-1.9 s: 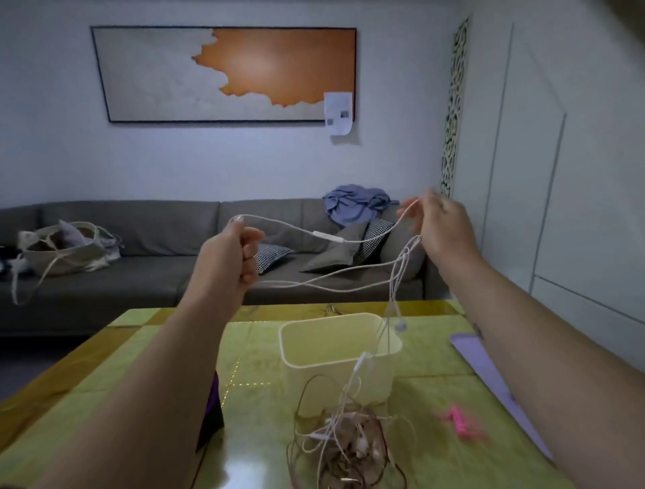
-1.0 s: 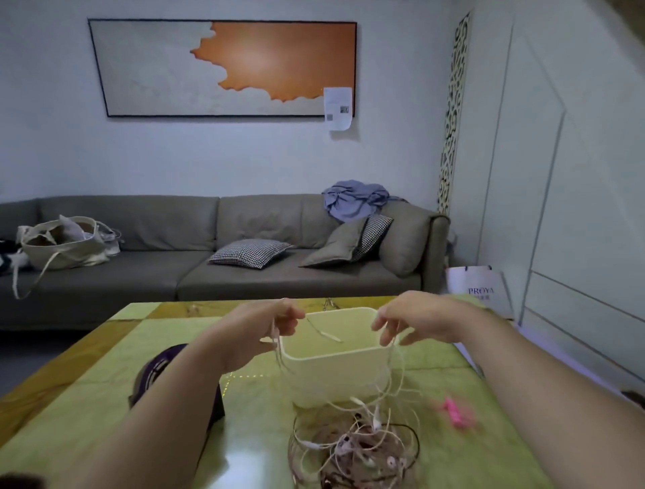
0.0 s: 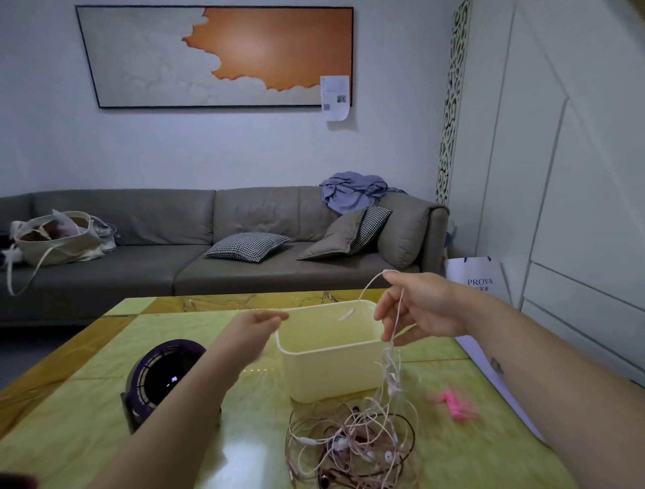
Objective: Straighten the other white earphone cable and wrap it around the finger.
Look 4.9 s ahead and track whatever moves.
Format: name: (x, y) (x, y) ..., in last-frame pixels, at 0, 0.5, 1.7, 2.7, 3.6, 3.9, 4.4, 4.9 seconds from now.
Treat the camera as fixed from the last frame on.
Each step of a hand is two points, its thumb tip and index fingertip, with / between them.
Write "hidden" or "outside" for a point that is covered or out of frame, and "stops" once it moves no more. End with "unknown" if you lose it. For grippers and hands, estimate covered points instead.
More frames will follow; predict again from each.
white wired earphones: (373, 328) (347, 329) (314, 210) (343, 280) (324, 265) (321, 266) (315, 310) (364, 282)
left hand: (281, 315)/(295, 312) (345, 323)/(345, 332) (319, 127)/(327, 121) (329, 250)/(326, 279) (215, 226)/(234, 225) (197, 229)/(210, 217) (311, 231)/(331, 219) (257, 269)/(274, 266)
right hand: (381, 274)/(376, 321) (376, 258)/(347, 270) (342, 242)/(325, 265) (371, 222)/(353, 240) (430, 228)/(411, 240) (431, 260)/(428, 277) (326, 291)/(312, 274) (400, 252)/(391, 263)

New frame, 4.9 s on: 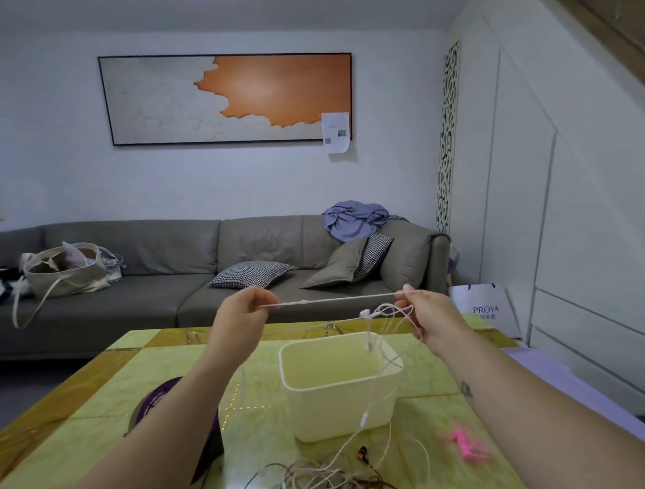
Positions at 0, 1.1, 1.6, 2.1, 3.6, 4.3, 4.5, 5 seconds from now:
white wired earphones: (368, 318) (367, 307) (357, 339) (346, 335) (355, 317) (344, 320) (337, 309) (371, 312)
left hand: (263, 305)/(279, 303) (282, 327)/(290, 353) (343, 327)/(356, 307) (349, 302)/(346, 293) (317, 289)/(323, 301) (301, 285)/(302, 298) (288, 291)/(285, 304) (292, 335)/(304, 333)
right hand: (402, 286)/(393, 298) (414, 255)/(387, 277) (355, 280)/(351, 305) (336, 304)/(342, 299) (351, 294)/(353, 298) (365, 307)/(366, 306) (371, 297)/(374, 305) (402, 280)/(400, 287)

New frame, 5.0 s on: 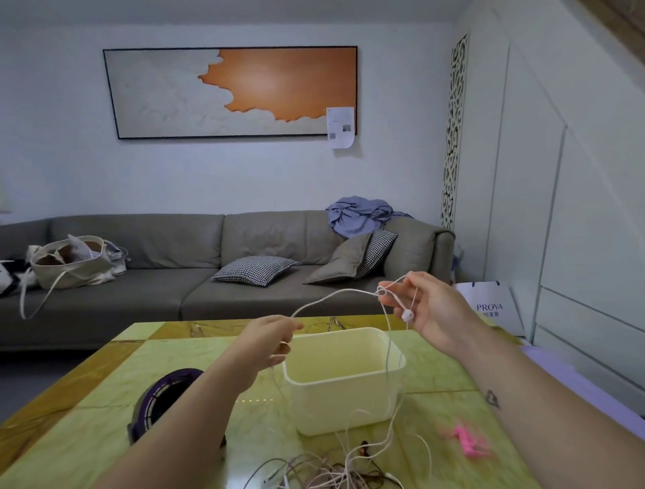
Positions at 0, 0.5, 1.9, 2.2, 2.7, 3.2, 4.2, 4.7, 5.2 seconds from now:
white wired earphones: (375, 308) (365, 330) (346, 350) (350, 346) (351, 356) (343, 348) (341, 352) (355, 371) (365, 357)
left hand: (295, 330)/(307, 327) (362, 308)/(362, 308) (349, 333)/(359, 335) (348, 323)/(358, 324) (345, 330)/(346, 338) (346, 329)/(344, 311) (337, 323)/(336, 328) (305, 318)/(311, 314) (333, 334)/(333, 302)
right hand: (406, 275)/(405, 282) (370, 281)/(368, 288) (353, 319)/(345, 321) (353, 321)/(346, 326) (369, 350)/(367, 349) (355, 326)/(357, 322) (371, 330)/(368, 326) (388, 308)/(390, 295) (353, 294)/(342, 289)

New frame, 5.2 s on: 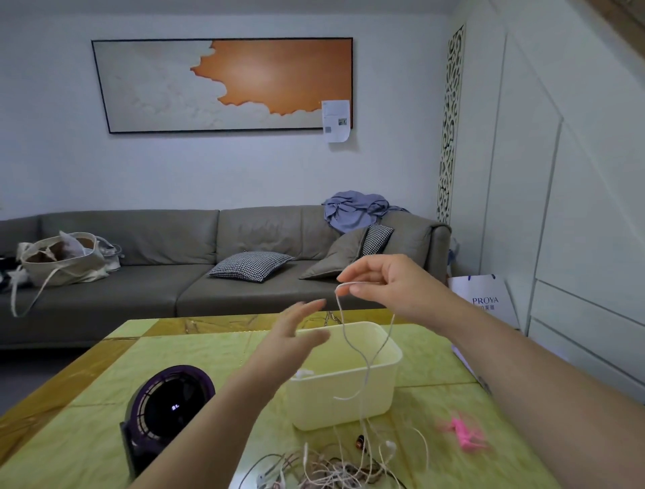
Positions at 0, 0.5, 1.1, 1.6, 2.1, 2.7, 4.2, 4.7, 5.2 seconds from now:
white wired earphones: (361, 351) (337, 312) (347, 342) (312, 316) (306, 288) (307, 298) (341, 269) (313, 285) (305, 299)
left hand: (328, 328)/(328, 296) (256, 315)/(263, 313) (324, 337)/(333, 322) (299, 335)/(302, 346) (295, 259)/(304, 274) (293, 261)/(309, 279) (348, 281)/(353, 279) (307, 234)/(322, 250) (301, 227)/(320, 238)
right hand: (348, 287)/(337, 283) (411, 301)/(402, 314) (356, 276)/(351, 304) (374, 237)/(361, 264) (362, 249)/(360, 271) (326, 288)/(320, 310) (339, 180)/(333, 201) (317, 267)/(309, 281) (298, 288)/(294, 308)

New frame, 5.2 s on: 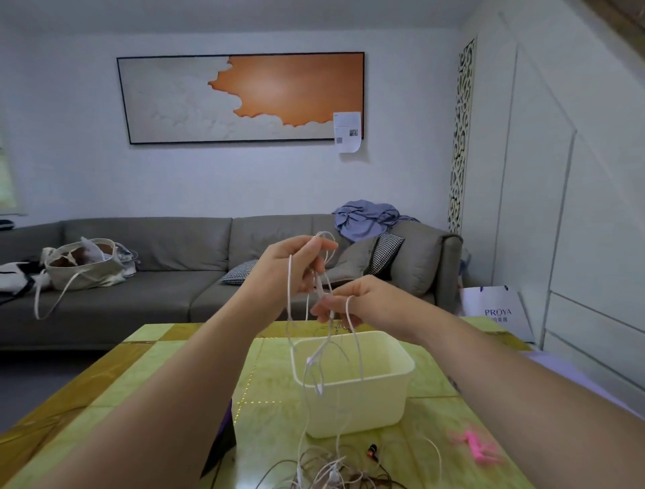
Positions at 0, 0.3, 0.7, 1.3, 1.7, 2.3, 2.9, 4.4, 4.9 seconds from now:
white wired earphones: (322, 308) (356, 309) (358, 311) (369, 311) (371, 290) (377, 291) (472, 335) (472, 452) (460, 413)
left hand: (320, 239)/(338, 250) (324, 303)/(330, 303) (366, 319)/(361, 327) (335, 354)/(338, 368) (296, 386)/(301, 392) (313, 292)/(324, 300) (451, 293)/(476, 312) (408, 336)/(411, 363) (429, 356)/(441, 374)
right hand: (316, 297)/(312, 316) (359, 270)/(351, 280) (361, 275)/(350, 283) (403, 272)/(392, 281) (410, 263)/(395, 271) (407, 260)/(392, 275) (514, 313)/(513, 349) (574, 362)/(543, 339) (545, 357)/(545, 370)

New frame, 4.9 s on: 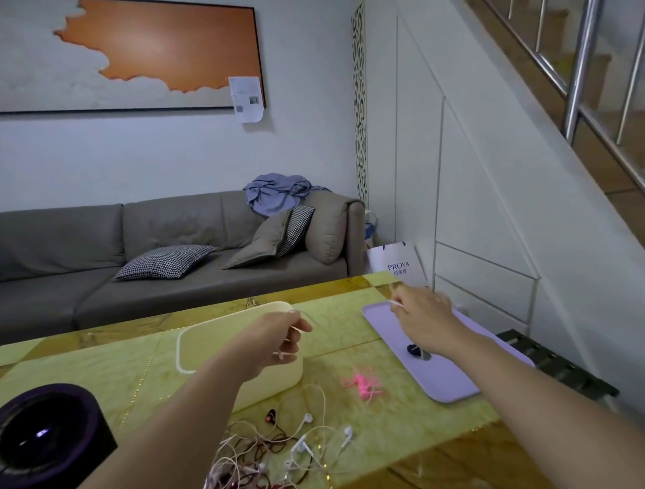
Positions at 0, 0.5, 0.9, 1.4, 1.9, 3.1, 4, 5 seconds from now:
white wired earphones: (328, 363) (351, 295) (343, 298) (357, 291) (378, 317) (322, 306) (282, 314) (298, 313)
left hand: (299, 317)/(309, 332) (345, 295)/(366, 308) (323, 302)/(335, 313) (316, 290)/(325, 299) (364, 309)/(385, 308) (286, 288)/(285, 307) (274, 260)/(279, 268) (290, 298)/(314, 316)
right hand: (396, 298)/(396, 309) (378, 238)/(372, 247) (415, 239)/(409, 255) (431, 296)/(430, 308) (417, 352)/(441, 356) (379, 320)/(376, 336) (295, 310)/(295, 337) (297, 260)/(309, 288)

